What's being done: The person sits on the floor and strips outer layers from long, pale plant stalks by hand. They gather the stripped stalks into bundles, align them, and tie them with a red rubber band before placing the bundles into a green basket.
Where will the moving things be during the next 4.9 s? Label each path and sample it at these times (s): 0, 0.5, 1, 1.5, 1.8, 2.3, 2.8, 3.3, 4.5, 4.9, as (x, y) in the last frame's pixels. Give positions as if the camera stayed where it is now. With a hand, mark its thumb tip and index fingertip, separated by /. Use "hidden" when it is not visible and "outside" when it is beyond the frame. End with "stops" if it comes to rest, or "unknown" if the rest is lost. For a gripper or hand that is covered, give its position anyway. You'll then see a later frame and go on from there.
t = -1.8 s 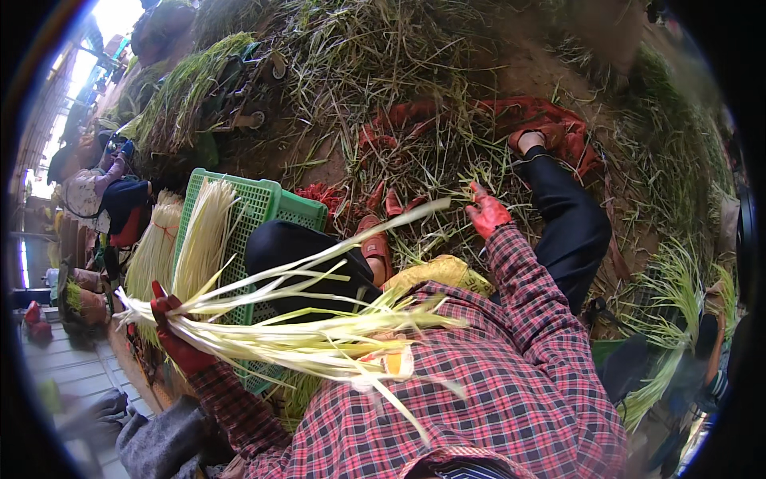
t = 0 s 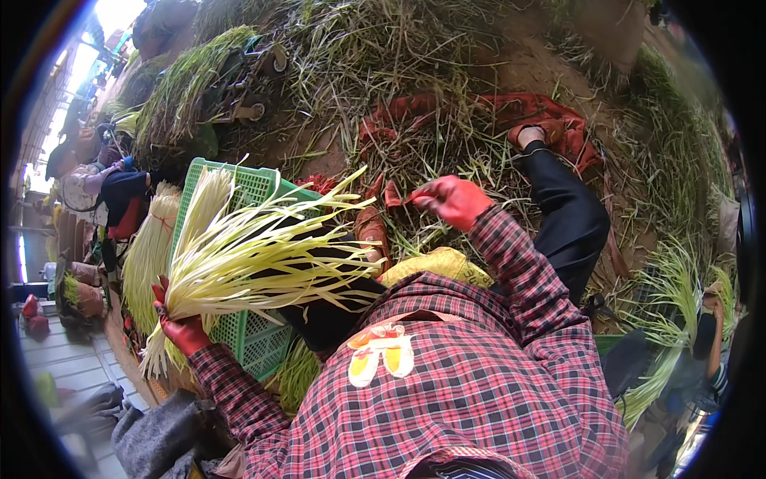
small bunch of pale stalks: (239, 266) (239, 266) (176, 293) (108, 273) (181, 250) (161, 243) (185, 250) hidden hidden hidden
left hand: (152, 302)/(153, 281) (155, 302)/(156, 282) (93, 350)/(87, 325) (103, 271)/(105, 269) (173, 244)/(176, 250) (164, 251)/(163, 257) (188, 247)/(168, 248) (249, 190)/(243, 166) (301, 157)/(302, 141) (286, 96)/(280, 73)
right hand: (422, 201)/(416, 201) (360, 230)/(350, 225) (432, 175)/(430, 171) (360, 147)/(360, 135) (341, 165)/(342, 154) (387, 191)/(388, 184) (412, 199)/(409, 194) (438, 217)/(432, 212) (432, 218)/(430, 209) (411, 137)/(402, 124)

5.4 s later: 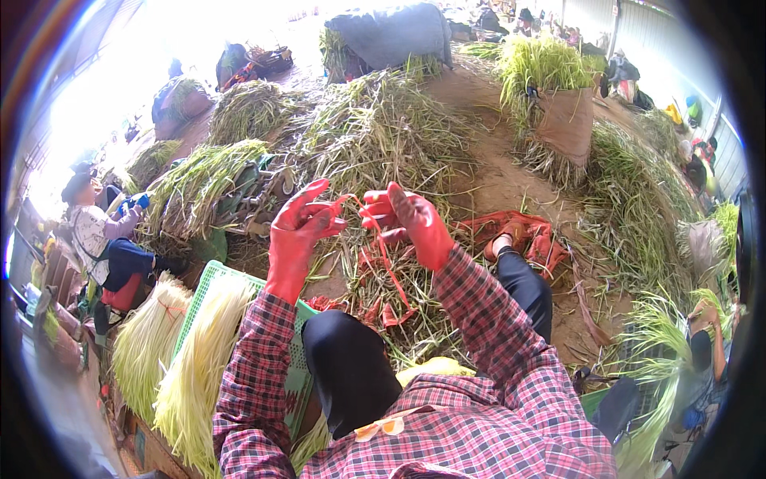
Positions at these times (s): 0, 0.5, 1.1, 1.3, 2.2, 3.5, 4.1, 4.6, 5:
thick bundle of pale stalks: (201, 365) (201, 365) (201, 365) (201, 365) (221, 343) (215, 348) (192, 368) (416, 327) (468, 303)
red rubber band: (365, 222) (363, 253) (260, 248) (267, 316) hidden hidden hidden (417, 251) (432, 245)
left hand: (329, 212)/(324, 184) (341, 239)/(343, 203) (160, 263)/(160, 243) (183, 282)/(182, 276) (243, 306)/(228, 292) (257, 352)/(205, 301) (218, 371)/(185, 346) (466, 351)/(443, 278) (483, 326)/(477, 253)
right hand: (387, 193)/(368, 199) (363, 239)/(354, 220) (262, 225)/(250, 238) (268, 287)/(258, 300) (257, 300)/(250, 306) (222, 304)/(212, 300) (189, 346)/(173, 334) (418, 296)/(396, 281) (479, 268)/(461, 255)

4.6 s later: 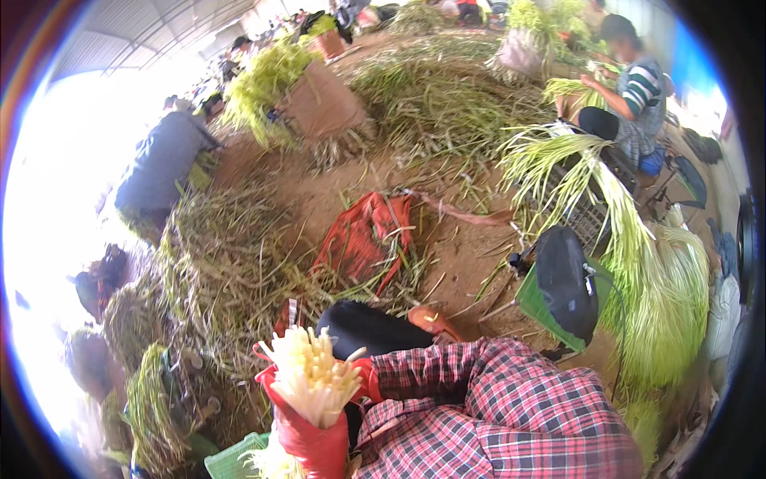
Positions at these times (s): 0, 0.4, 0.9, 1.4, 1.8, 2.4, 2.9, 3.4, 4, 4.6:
thick bundle of pale stalks: (299, 413) (316, 325) (329, 294) (317, 306) (309, 313) (299, 323) (300, 327) (301, 322) (309, 318) (307, 325)
red rubber band: (263, 357) (270, 341) (308, 302) hidden hidden hidden hidden hidden hidden hidden
left hand: (339, 401)/(258, 386) (347, 364)/(279, 333) (363, 333)/(316, 292) unknown
right hand: (292, 384)/(274, 386) (317, 318)/(299, 321) (355, 306)/(340, 308) (341, 291)/(327, 292) (344, 288)/(331, 287) (369, 297)/(358, 296) (382, 312)/(383, 320) (391, 325)/(395, 319) (388, 305)/(390, 303) (379, 303)/(373, 293)

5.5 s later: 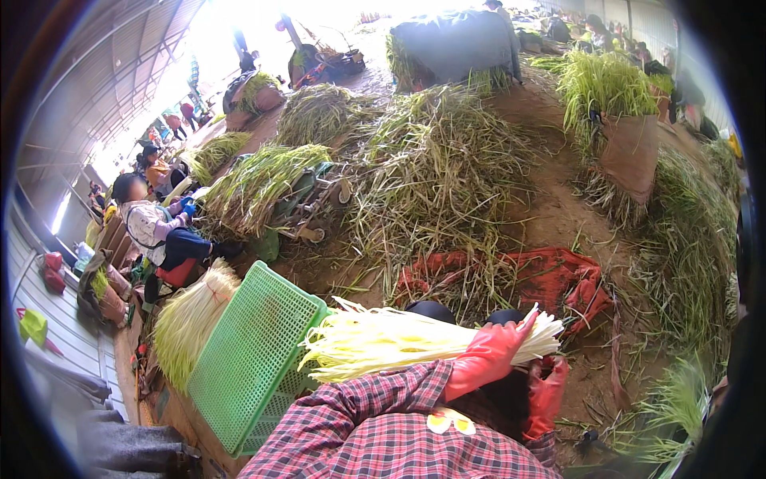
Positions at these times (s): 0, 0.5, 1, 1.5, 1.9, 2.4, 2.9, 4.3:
thick bundle of pale stalks: (419, 338) (415, 340) (436, 340) (445, 340) (447, 340) (446, 337) (449, 337) (446, 348)
left hand: (505, 358)/(530, 310) (506, 351)/(530, 307) (504, 362)/(525, 311) (501, 364)/(524, 311) (502, 363)/(525, 309) (502, 363)/(526, 305) (506, 360)/(527, 303) (498, 374)/(529, 324)
right hand: (536, 364)/(544, 362) (532, 364)/(532, 356) (531, 367)/(535, 362) (581, 350)/(583, 342) (584, 352)/(579, 347) (540, 383)/(530, 377) (543, 382)/(549, 366) (510, 397)/(517, 385)

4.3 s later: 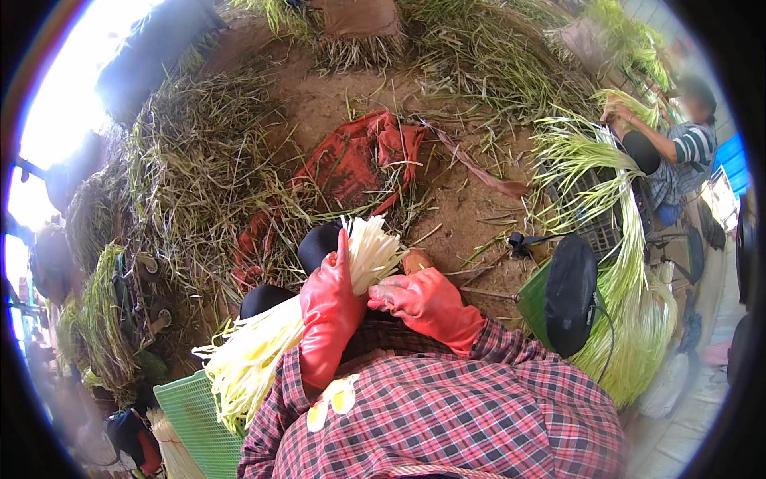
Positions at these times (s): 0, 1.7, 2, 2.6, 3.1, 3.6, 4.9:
thick bundle of pale stalks: (291, 320) (313, 319) (310, 317) (311, 316) (312, 315) (314, 319) (287, 301)
red rubber band: (365, 297) (317, 266) (323, 266) (325, 262) (323, 265) (326, 268) (321, 285)
left hand: (361, 290)/(336, 229) (302, 253)/(291, 231) (303, 253)/(311, 236) (307, 253)/(294, 215) (306, 257)/(292, 216) (321, 269)/(301, 224) (343, 301)/(311, 255)
right hand: (383, 306)/(376, 292) (339, 287)/(345, 269) (335, 282)/(338, 267) (340, 277)/(338, 269) (336, 274)/(338, 266) (338, 276)/(337, 266) (373, 338)/(369, 337)

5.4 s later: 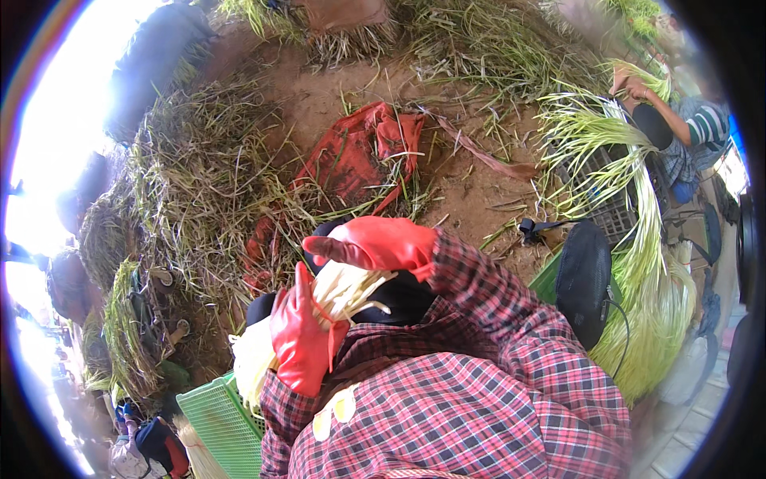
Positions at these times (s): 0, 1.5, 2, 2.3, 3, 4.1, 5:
red rubber band: (326, 317) (331, 294) (340, 296) stops
left hand: (343, 315)/(299, 261) (357, 296)/(321, 250) (357, 295)/(313, 249) (355, 297)/(311, 252) (356, 296)/(313, 251) (358, 294)/(310, 249) (358, 303)/(308, 246)
right hand: (321, 247)/(335, 263) (351, 294)/(332, 291) (391, 214)/(396, 200) (354, 258)/(358, 244) (356, 239)/(352, 234) (379, 255)/(363, 242) (364, 247)/(358, 240)

